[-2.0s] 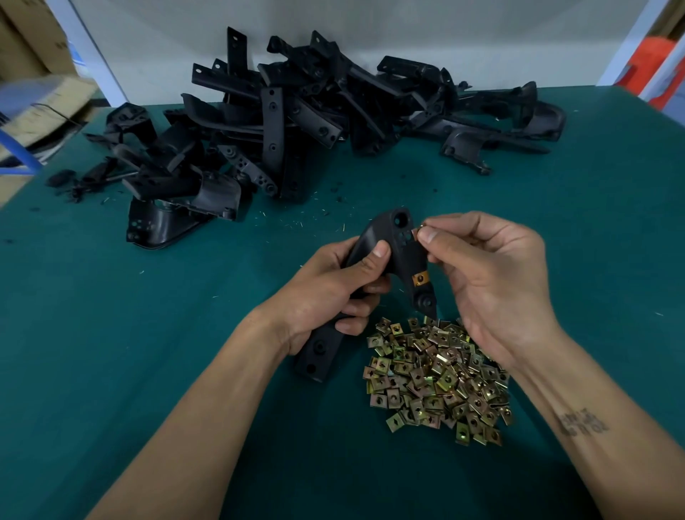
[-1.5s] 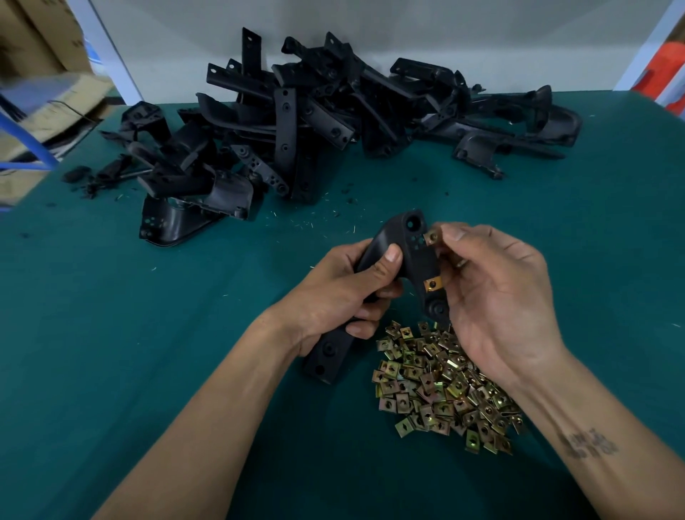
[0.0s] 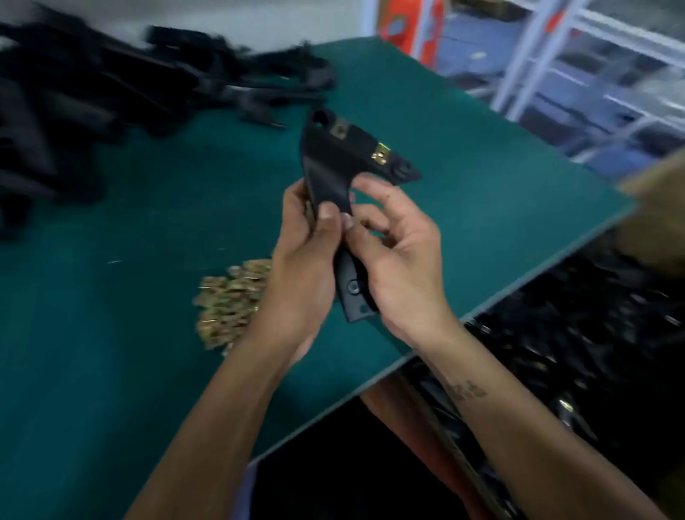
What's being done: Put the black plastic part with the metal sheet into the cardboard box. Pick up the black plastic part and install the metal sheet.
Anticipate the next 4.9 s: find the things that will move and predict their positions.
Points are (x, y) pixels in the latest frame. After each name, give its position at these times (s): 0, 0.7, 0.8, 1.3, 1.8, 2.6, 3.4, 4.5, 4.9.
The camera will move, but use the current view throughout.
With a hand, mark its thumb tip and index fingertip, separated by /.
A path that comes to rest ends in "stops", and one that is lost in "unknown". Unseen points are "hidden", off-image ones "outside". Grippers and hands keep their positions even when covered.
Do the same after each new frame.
black angled plastic part: (334, 193) outside outside hidden hidden hidden hidden hidden hidden
black angled plastic part: (104, 108) (104, 108) (104, 108) (104, 108) (106, 107) (82, 181) (179, 232) (184, 232) (196, 225)
small brass metal clip: hidden hidden hidden hidden hidden hidden hidden (264, 159) (242, 178)
left hand: (334, 207)/(343, 189) (522, 506)/(506, 508) (556, 510)/(533, 507) (222, 200)/(240, 198) (165, 205)/(178, 205) (107, 174)/(158, 177) (192, 209)/(225, 209) (217, 222)/(238, 204) (224, 222)/(237, 215)
right hand: (338, 222)/(346, 188) outside/(565, 507) outside/(595, 508) (324, 243)/(292, 215) (132, 110)/(140, 128) (145, 225)/(171, 248) (232, 287)/(224, 279) (264, 161)/(263, 145) (243, 180)/(236, 165)

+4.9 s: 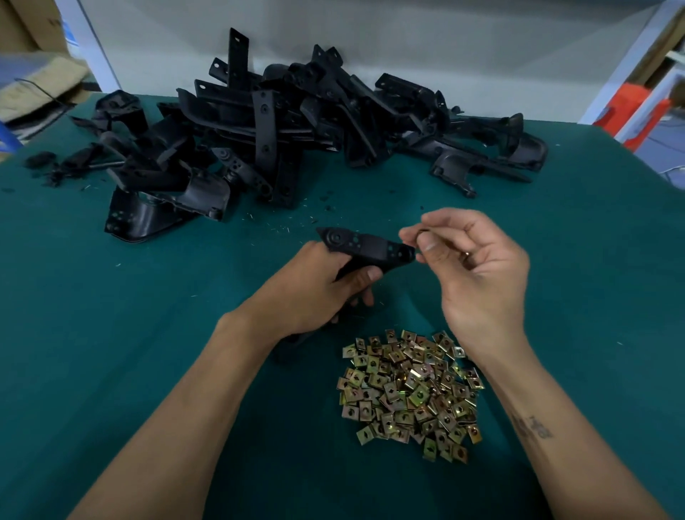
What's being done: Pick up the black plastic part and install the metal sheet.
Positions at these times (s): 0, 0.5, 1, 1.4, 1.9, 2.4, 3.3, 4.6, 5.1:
black angled plastic part: (359, 268) (367, 251) (360, 244) (362, 252) (365, 256) (369, 259) (368, 262) (357, 255) (344, 245)
small brass metal clip: (421, 235) (421, 236) (431, 228) (427, 232) (419, 241) (412, 242) (413, 247) (391, 251) (375, 226)
left hand: (374, 267)/(386, 263) (385, 255)/(352, 254) (378, 246)/(343, 251) (383, 253)/(348, 256) (386, 260)/(354, 256) (392, 263)/(364, 253) (391, 266)/(361, 257) (377, 252)/(350, 254) (361, 240)/(327, 263)
right hand: (419, 236)/(423, 221) (421, 238)/(428, 228) (431, 240)/(434, 221) (423, 245)/(434, 220) (416, 248)/(430, 216) (411, 246)/(423, 226) (412, 244)/(425, 236) (445, 220)/(409, 208) (409, 332)/(402, 324)

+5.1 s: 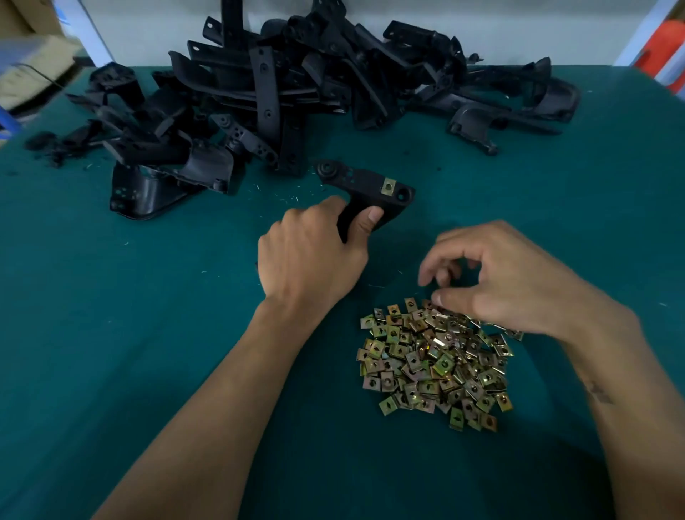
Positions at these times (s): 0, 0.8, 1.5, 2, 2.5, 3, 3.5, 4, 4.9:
black angled plastic part: (356, 204) (369, 209) (376, 215) (379, 218) (374, 218) (382, 221) (394, 233) (397, 236) (403, 239)
small brass metal clip: (389, 187) (405, 200) (416, 209) (418, 217) (413, 220) (419, 219) (433, 234) (435, 241) (440, 248)
small brass metal clip: hidden (424, 269) hidden hidden hidden hidden hidden (464, 181) (442, 188)
left hand: (374, 202)/(339, 230) (389, 214)/(355, 225) (397, 218)/(372, 221) (403, 221)/(373, 228) (394, 218)/(360, 239) (401, 224)/(373, 227) (414, 234)/(394, 227) (419, 242)/(404, 229) (423, 245)/(400, 236)
right hand: (429, 299)/(421, 291) (427, 271)/(426, 267) (414, 230)/(421, 197) (413, 225)/(426, 207) (409, 224)/(428, 214) (464, 187)/(466, 166) (466, 188)/(445, 171) (462, 188)/(462, 178) (439, 197)/(440, 178)

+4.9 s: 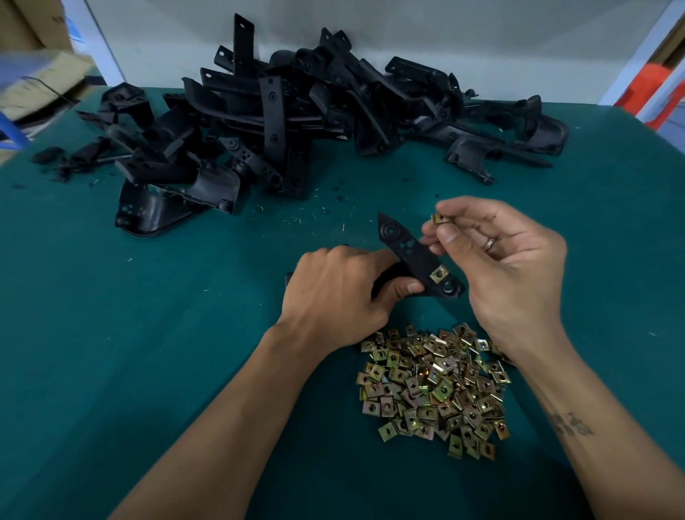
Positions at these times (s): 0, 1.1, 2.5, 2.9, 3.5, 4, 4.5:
black angled plastic part: (402, 265) (404, 268) (402, 271) (402, 269) (403, 270) (406, 266) (413, 276)
small brass metal clip: (441, 219) (421, 241) (415, 249) (409, 249) (404, 256) (403, 246) (410, 255)
left hand: (422, 272)/(400, 261) (426, 275)/(402, 264) (397, 264)/(364, 279) (395, 264)/(363, 280) (399, 263)/(367, 277) (409, 265)/(377, 273) (422, 276)/(385, 286)
right hand: (438, 227)/(440, 209) (422, 235)/(429, 229) (444, 243)/(425, 261) (423, 246)/(421, 256) (419, 268)/(416, 270) (407, 246)/(407, 246) (414, 251)/(414, 266)

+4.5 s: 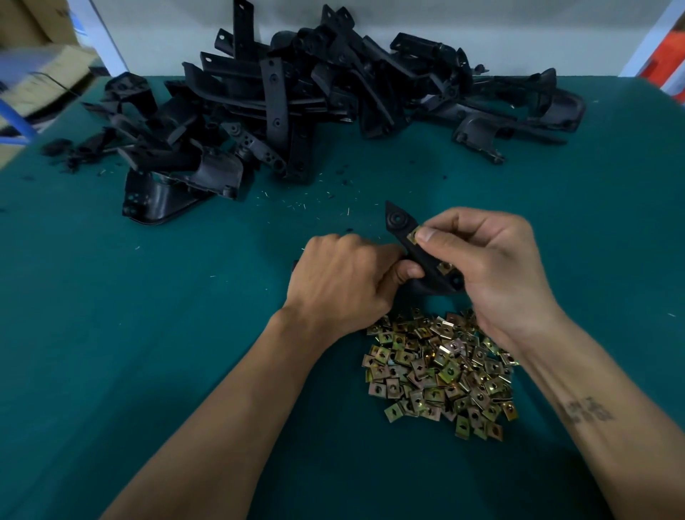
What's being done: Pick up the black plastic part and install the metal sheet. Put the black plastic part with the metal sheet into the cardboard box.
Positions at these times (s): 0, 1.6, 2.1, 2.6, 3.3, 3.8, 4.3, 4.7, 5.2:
black angled plastic part: (417, 257) outside hidden hidden hidden hidden hidden hidden hidden
black angled plastic part: (487, 131) (487, 131) (487, 131) (487, 131) (529, 118) (370, 168) (339, 196) (345, 206) (339, 208)
small brass metal clip: hidden hidden hidden hidden hidden hidden hidden (417, 311) (406, 288)
left hand: (426, 257)/(389, 269) outside unknown
right hand: (418, 232)/(418, 247) outside unknown

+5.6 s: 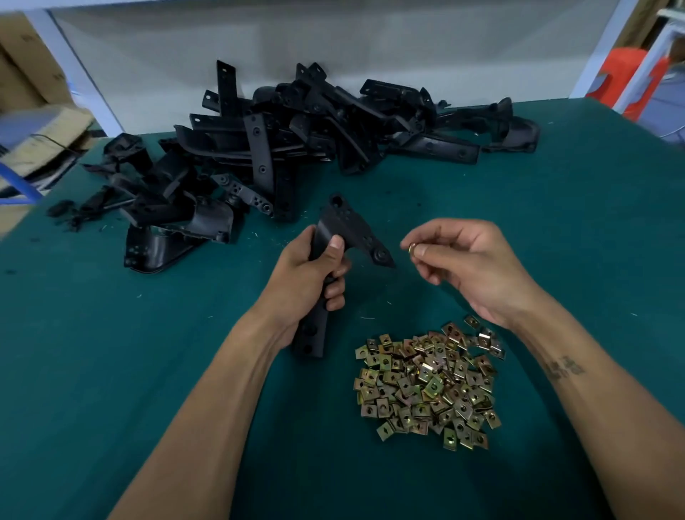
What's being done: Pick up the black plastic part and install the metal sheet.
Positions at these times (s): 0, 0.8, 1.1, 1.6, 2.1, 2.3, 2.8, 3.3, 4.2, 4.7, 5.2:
black angled plastic part: (326, 252) (337, 239) (340, 239) (336, 239) (334, 239) (333, 238) (326, 236) (329, 242) (334, 247) (337, 244) (337, 241)
small brass metal clip: (413, 250) (392, 227) (397, 230) (394, 232) (389, 238) (383, 244) (373, 234) (372, 231) (382, 234) stops
small brass metal clip: hidden hidden hidden hidden hidden hidden hidden hidden (462, 281) (401, 173) (408, 203)
left hand: (344, 237)/(334, 251) (356, 232)/(348, 251) (364, 235)/(353, 254) (360, 234)/(352, 255) (358, 234)/(354, 255) (357, 236)/(352, 256) (349, 229)/(347, 249) (347, 231)/(339, 254) (361, 233)/(358, 252) stops
right hand: (415, 253)/(406, 249) (403, 233)/(410, 227) (405, 236)/(409, 234) (398, 245)/(401, 236) (409, 229)/(403, 251) (400, 239)/(401, 260) (395, 225)/(379, 249) (510, 229)/(478, 239) (468, 280)/(465, 282) (399, 190)/(398, 189) (407, 211)/(399, 193)

